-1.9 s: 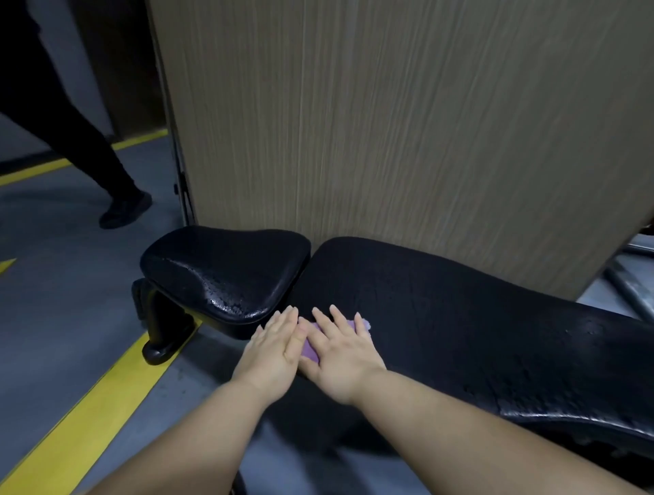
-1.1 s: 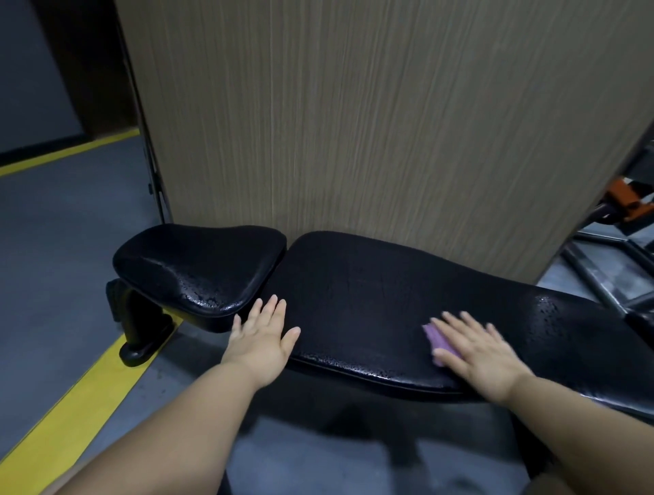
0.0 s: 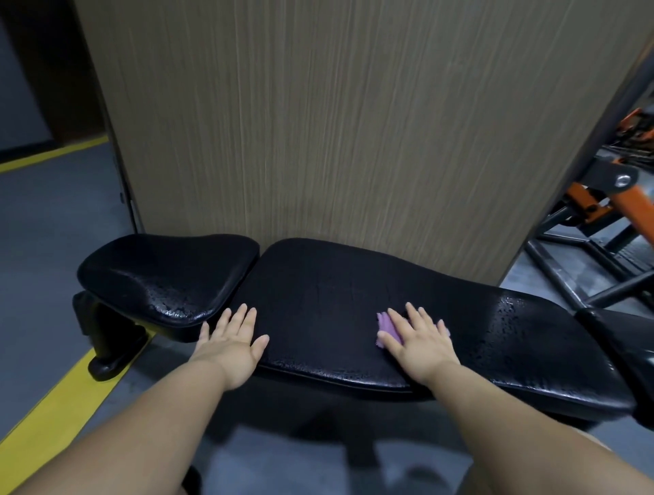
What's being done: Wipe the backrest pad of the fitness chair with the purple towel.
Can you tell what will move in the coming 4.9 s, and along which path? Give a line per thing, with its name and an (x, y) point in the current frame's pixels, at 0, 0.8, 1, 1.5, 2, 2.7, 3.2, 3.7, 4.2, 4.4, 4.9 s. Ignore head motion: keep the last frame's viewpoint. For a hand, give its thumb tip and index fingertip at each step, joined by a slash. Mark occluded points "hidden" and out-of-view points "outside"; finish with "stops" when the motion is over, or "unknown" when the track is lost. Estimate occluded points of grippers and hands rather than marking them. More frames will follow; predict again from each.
purple towel: (393, 329) (303, 312) (266, 300) (223, 283) (232, 239) (203, 278) (226, 247) (226, 249) (216, 277) (225, 281) (178, 276)
left hand: (262, 333)/(250, 306) (239, 335)/(239, 306) (206, 317)/(206, 287) (181, 289)/(197, 267) (190, 294)/(196, 284) (184, 292)/(188, 275) (186, 296)/(189, 280) (183, 293)/(189, 281) (212, 278)/(218, 266) (232, 284)/(229, 258) (175, 282)/(183, 261)
right hand: (381, 331)/(390, 307) (284, 325)/(287, 299) (246, 315)/(250, 290) (208, 299)/(209, 271) (228, 244)/(235, 229) (181, 304)/(192, 275) (218, 256)/(222, 240) (218, 259)/(220, 241) (241, 264)/(228, 241) (245, 268)/(244, 254) (225, 264)/(230, 249)

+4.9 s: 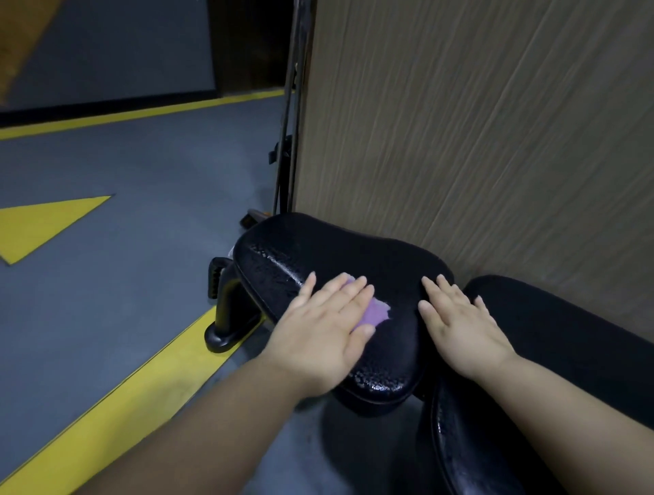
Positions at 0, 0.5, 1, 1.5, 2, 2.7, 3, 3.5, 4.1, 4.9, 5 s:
purple towel: (368, 308) (297, 249) (366, 322) (280, 242) (366, 315) (284, 234) (378, 290) (298, 227) (397, 257) (426, 260) (426, 259)
left hand: (371, 323)/(371, 281) (298, 256)/(297, 231) (358, 331)/(365, 301) (274, 245)/(278, 224) (363, 331)/(368, 294) (282, 237)/(282, 220) (377, 291)/(385, 265) (296, 228)/(296, 211) (394, 257)/(401, 238) (423, 257)/(428, 242) (421, 254)/(427, 240)

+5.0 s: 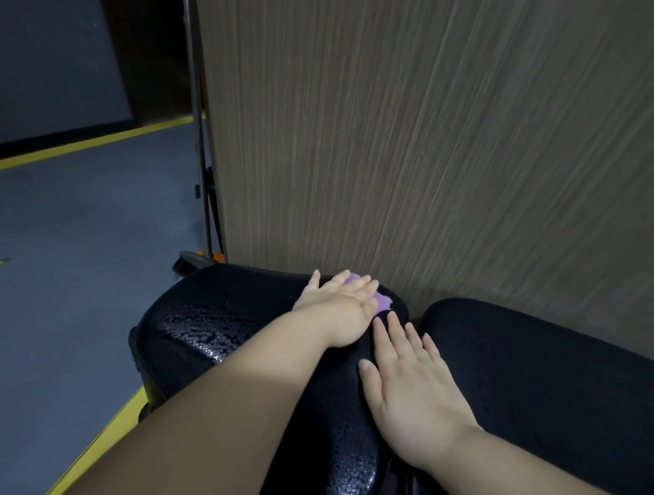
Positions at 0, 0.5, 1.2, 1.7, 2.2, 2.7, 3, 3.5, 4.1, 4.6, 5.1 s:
purple towel: (375, 297) (240, 267) (396, 294) (246, 265) (190, 305) (204, 310) (186, 289) (305, 423) (240, 337) (306, 421) (181, 299)
left hand: (368, 295)/(373, 274) (235, 268)/(227, 253) (385, 285)/(391, 275) (247, 259)/(240, 257) (188, 311)/(179, 279) (194, 313)/(208, 283) (170, 292)/(176, 271) (305, 459)/(319, 405) (238, 346)/(236, 307) (294, 441)/(314, 383) (167, 305)/(169, 281)
right hand: (374, 366)/(377, 309) (374, 365)/(375, 311) (379, 355)/(382, 309) (372, 365)/(376, 309) (365, 354)/(380, 310) stops

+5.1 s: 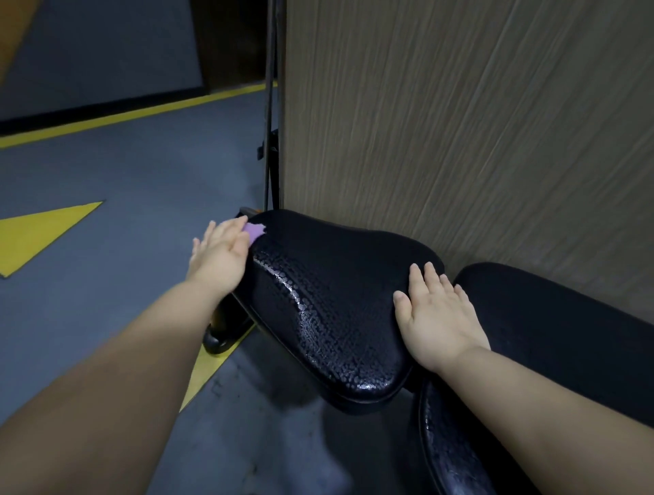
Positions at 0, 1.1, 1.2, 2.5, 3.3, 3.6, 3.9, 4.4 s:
purple towel: (250, 231) (379, 372) (378, 366) (386, 303) (421, 257) (395, 295) (405, 272) (422, 245)
left hand: (241, 232)/(242, 216) (403, 418)/(410, 358) (402, 391)/(404, 326) (365, 280)/(374, 262) (360, 282)/(376, 260) stops
right hand: (399, 291)/(416, 262) (420, 287)/(416, 266) (439, 304)/(422, 290) (364, 305)/(405, 290) (403, 252)/(431, 265) (365, 299)/(411, 287) (387, 269)/(423, 267) (406, 237)/(425, 248)

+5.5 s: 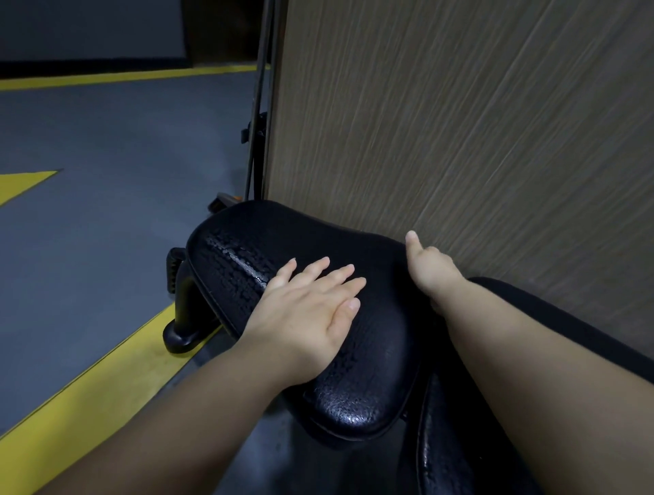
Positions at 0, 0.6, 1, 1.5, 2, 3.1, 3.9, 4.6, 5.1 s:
purple towel: hidden (408, 257) (396, 240) (413, 254) (382, 236) (363, 231) (337, 225) (378, 233) (300, 210)
left hand: (353, 296)/(369, 266) (352, 303)/(360, 295) (343, 286)/(354, 249) (343, 286)/(353, 245) (337, 282)/(350, 248) (337, 285)/(349, 248) (335, 282)/(347, 248) (288, 266)/(292, 236) (287, 271)/(288, 247)
right hand: (410, 234)/(411, 255) (410, 251)/(411, 261) (395, 232)/(386, 245) (414, 246)/(416, 261) (378, 228)/(383, 242) (364, 222)/(365, 233) (339, 217)/(342, 223) (373, 229)/(375, 236) (296, 208)/(302, 218)

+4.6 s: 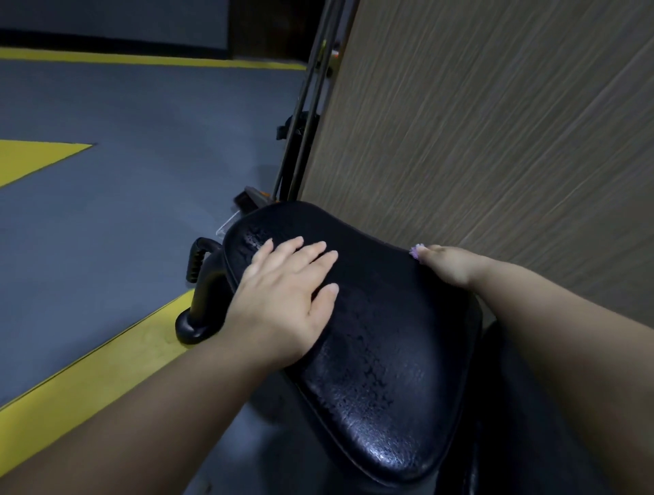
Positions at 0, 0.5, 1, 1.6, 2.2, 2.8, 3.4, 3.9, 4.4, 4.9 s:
purple towel: (417, 251) (338, 217) (372, 234) (337, 213) (291, 203) (258, 230) (302, 225) (266, 275) (251, 225) (265, 285)
left hand: (335, 279)/(336, 245) (329, 283)/(329, 256) (325, 284)/(327, 259) (324, 284)/(326, 256) (320, 284)/(324, 256) (212, 193)/(209, 181) (294, 203)/(271, 200) (263, 264)/(216, 236) (244, 211)/(227, 213) (257, 266)/(211, 251)
right hand: (413, 247)/(412, 254) (336, 215)/(338, 225) (368, 230)/(373, 235) (331, 207)/(333, 216) (290, 196)/(284, 210) (250, 194)/(225, 197) (329, 256)/(333, 224) stops

